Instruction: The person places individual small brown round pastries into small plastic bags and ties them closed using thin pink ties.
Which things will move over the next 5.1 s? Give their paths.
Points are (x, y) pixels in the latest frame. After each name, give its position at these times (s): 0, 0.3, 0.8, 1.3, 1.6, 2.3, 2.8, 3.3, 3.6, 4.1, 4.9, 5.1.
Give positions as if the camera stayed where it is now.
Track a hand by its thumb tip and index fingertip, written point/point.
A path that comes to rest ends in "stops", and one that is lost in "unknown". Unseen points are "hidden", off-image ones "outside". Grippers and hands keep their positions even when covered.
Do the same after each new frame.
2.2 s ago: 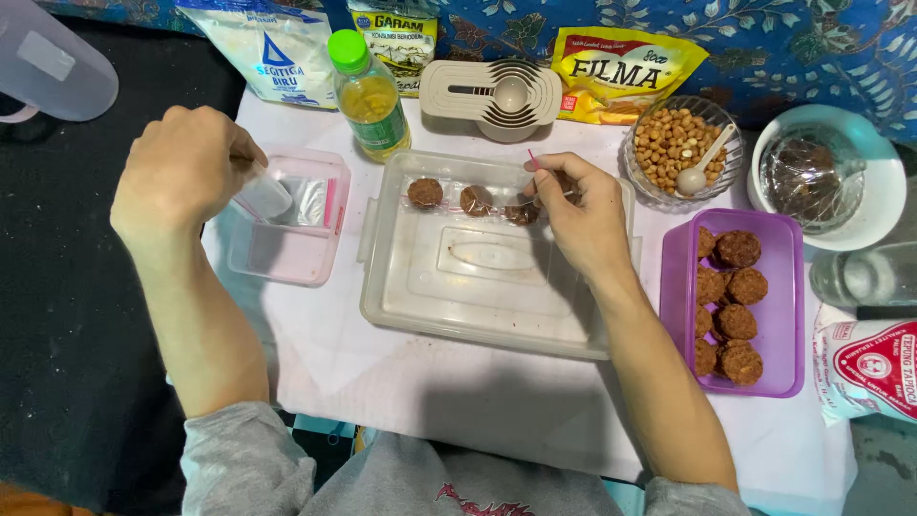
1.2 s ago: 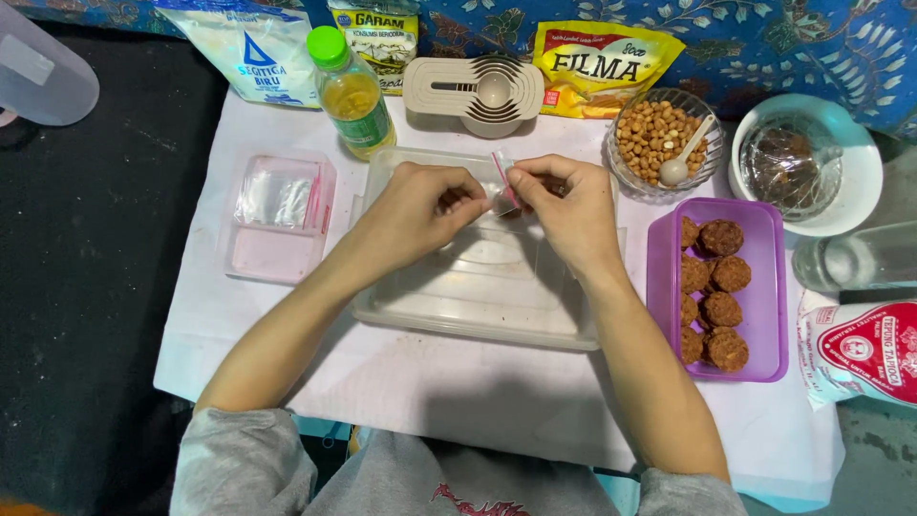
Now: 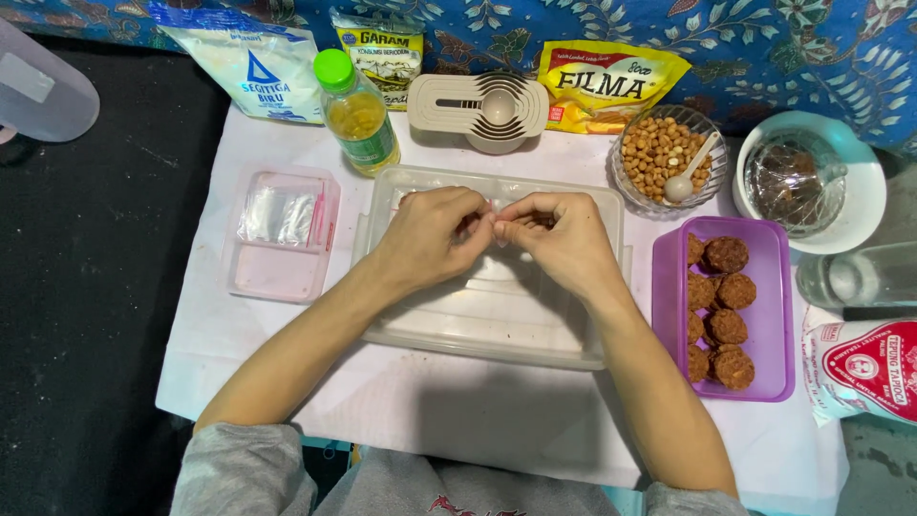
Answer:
left hand: (493, 219)/(481, 228) (487, 223)/(474, 229) (486, 226)/(473, 235) (486, 225)/(471, 238) (485, 226)/(466, 238) (485, 228)/(466, 242) (478, 224)/(455, 236) (489, 230)/(463, 236) stops
right hand: (488, 233)/(493, 220) (489, 236)/(491, 226) (494, 216)/(495, 224) (493, 221)/(497, 242) (491, 221)/(499, 244) (492, 224)/(509, 248) (494, 230)/(507, 246) (495, 216)/(492, 217) (495, 218)/(500, 227) (509, 219)/(507, 201) (498, 213)/(504, 195) (504, 210)/(498, 192)

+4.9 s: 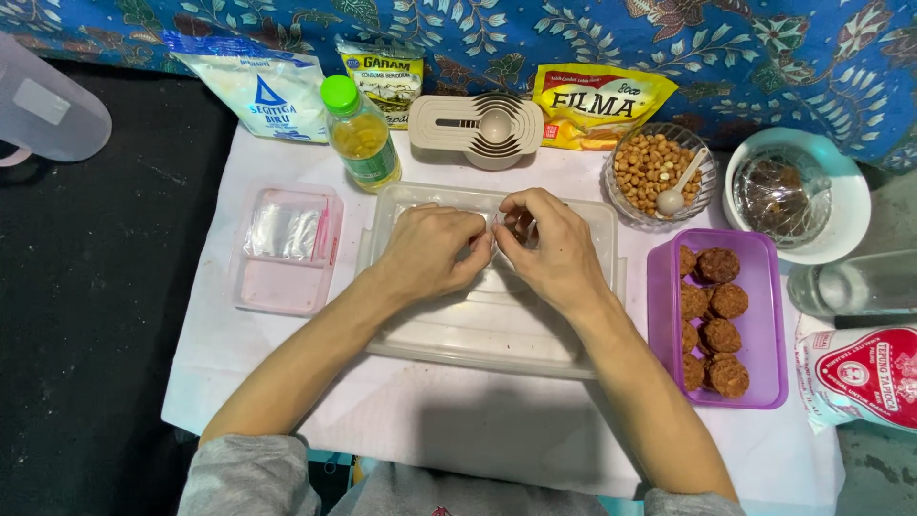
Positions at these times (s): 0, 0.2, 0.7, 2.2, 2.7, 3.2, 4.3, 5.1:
left hand: (489, 237)/(469, 251) (488, 237)/(470, 251) (487, 237)/(469, 251) (491, 237)/(472, 251) (495, 239)/(473, 253) (496, 240)/(472, 252) (479, 208)/(480, 211) (486, 207)/(495, 194)

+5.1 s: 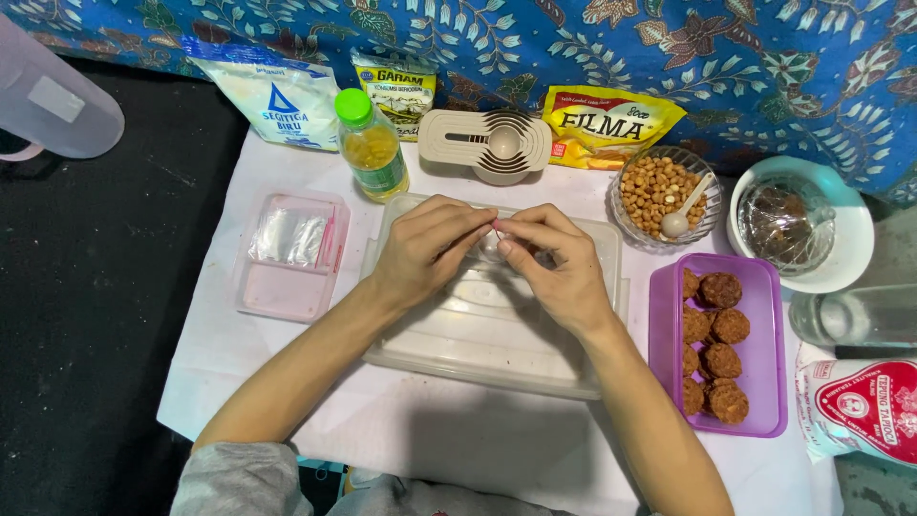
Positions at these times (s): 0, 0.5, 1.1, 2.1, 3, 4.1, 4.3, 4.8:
small clear plastic bag with pink strip: (491, 238) (496, 241) (477, 237) (496, 245) (490, 246) (502, 257) (504, 257) (498, 252)
left hand: (490, 226)/(500, 214) (494, 230)/(505, 216) (468, 214)/(477, 212) (495, 238)/(503, 225) (487, 232)/(500, 222) (495, 237)/(509, 225) (498, 241)/(510, 231) (494, 235)/(507, 220)
right hand: (502, 242)/(494, 222) (499, 247)/(495, 223) (486, 261)/(482, 252) (497, 245)/(493, 236) (500, 248)/(488, 239) (520, 229)/(489, 245) (518, 233)/(492, 247) (517, 236)/(489, 235)

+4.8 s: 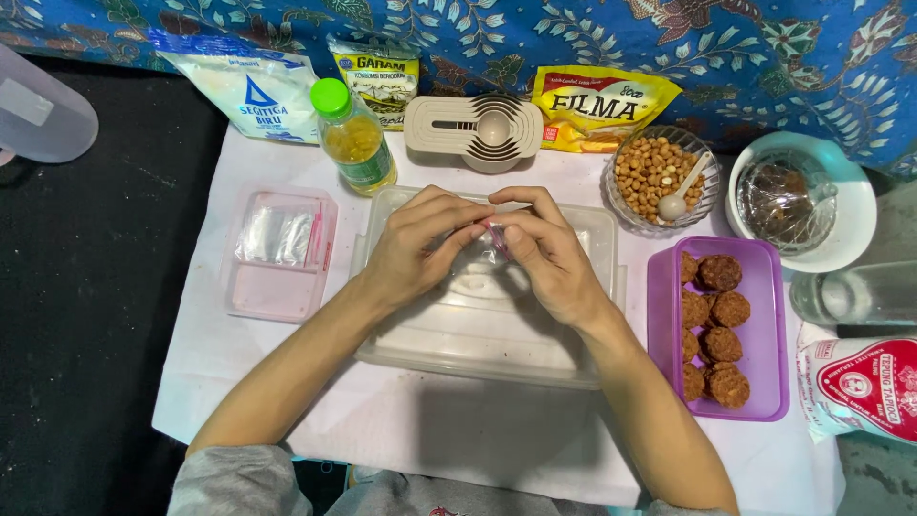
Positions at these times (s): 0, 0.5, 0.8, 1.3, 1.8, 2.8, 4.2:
left hand: (485, 227)/(498, 211) (475, 215)/(489, 204) (464, 206)/(475, 197) (482, 224)/(486, 205) (481, 232)/(487, 232) (482, 228)/(484, 227) (476, 222)/(478, 225)
right hand: (509, 227)/(480, 227) (510, 225)/(478, 220) (518, 218)/(486, 233) (497, 222)/(485, 240) (488, 235)/(485, 237) (492, 232)/(492, 234) (512, 214)/(513, 217)

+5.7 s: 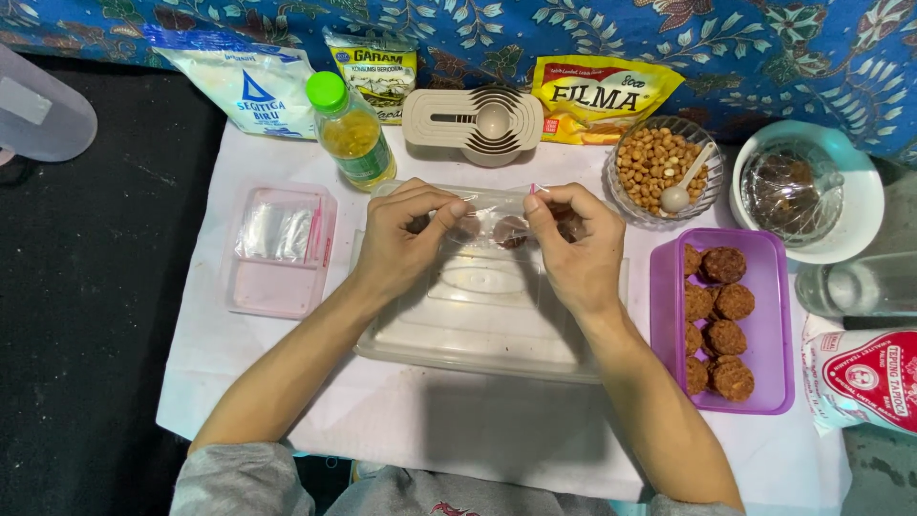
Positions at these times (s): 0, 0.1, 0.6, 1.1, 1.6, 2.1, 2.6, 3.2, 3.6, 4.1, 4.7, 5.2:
small clear plastic bag with pink strip: (496, 214) (497, 213) (503, 210) (509, 209) (515, 207) (512, 208) (508, 204) (503, 209) (496, 216) (491, 217) (484, 224) (480, 221)
left hand: (464, 197)/(471, 211) (465, 200)/(473, 209) (472, 206)/(473, 214) (475, 217)/(473, 194) (477, 216)/(477, 192) (478, 213)/(473, 225) (481, 222)/(473, 221) (489, 236)/(482, 224) (491, 246)/(493, 214) (484, 238)/(490, 232) (497, 252)/(495, 227) (489, 238)/(491, 229)
right hand: (529, 197)/(530, 201) (529, 196)/(530, 200) (538, 192)/(539, 197) (550, 187)/(548, 194) (558, 182)/(555, 191) (555, 185)/(552, 192) (557, 183)/(554, 190) (547, 192)/(545, 196) (542, 195)/(540, 197) (533, 198)/(532, 200) (525, 199)/(524, 201) (519, 215)/(515, 207)

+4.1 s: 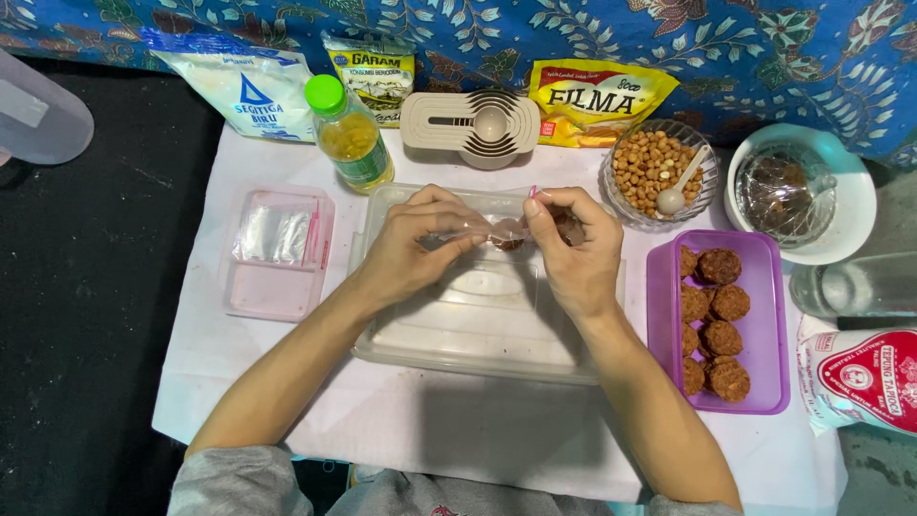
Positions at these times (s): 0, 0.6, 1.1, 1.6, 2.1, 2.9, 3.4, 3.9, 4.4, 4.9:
small clear plastic bag with pink strip: (489, 219) (482, 226) (478, 223) (481, 201) (482, 212) (464, 219) (470, 249) (475, 257) (480, 265) (482, 248)
left hand: (482, 240)/(488, 234) (494, 254)/(493, 229) (486, 241)/(488, 231) (483, 226)/(489, 216) (494, 242)/(497, 224) (471, 239)/(472, 231) (464, 264)/(466, 257) (474, 277)/(473, 274) (471, 275)/(472, 268) (483, 261)/(485, 258)
right hand: (530, 201)/(529, 203) (523, 201)/(521, 204) (516, 218)/(512, 209) (534, 226)/(518, 212) (525, 249)/(501, 224) (494, 247)/(480, 224) (492, 267)/(471, 256) (508, 275)/(490, 257) (510, 298)/(498, 269) (517, 274)/(505, 242)

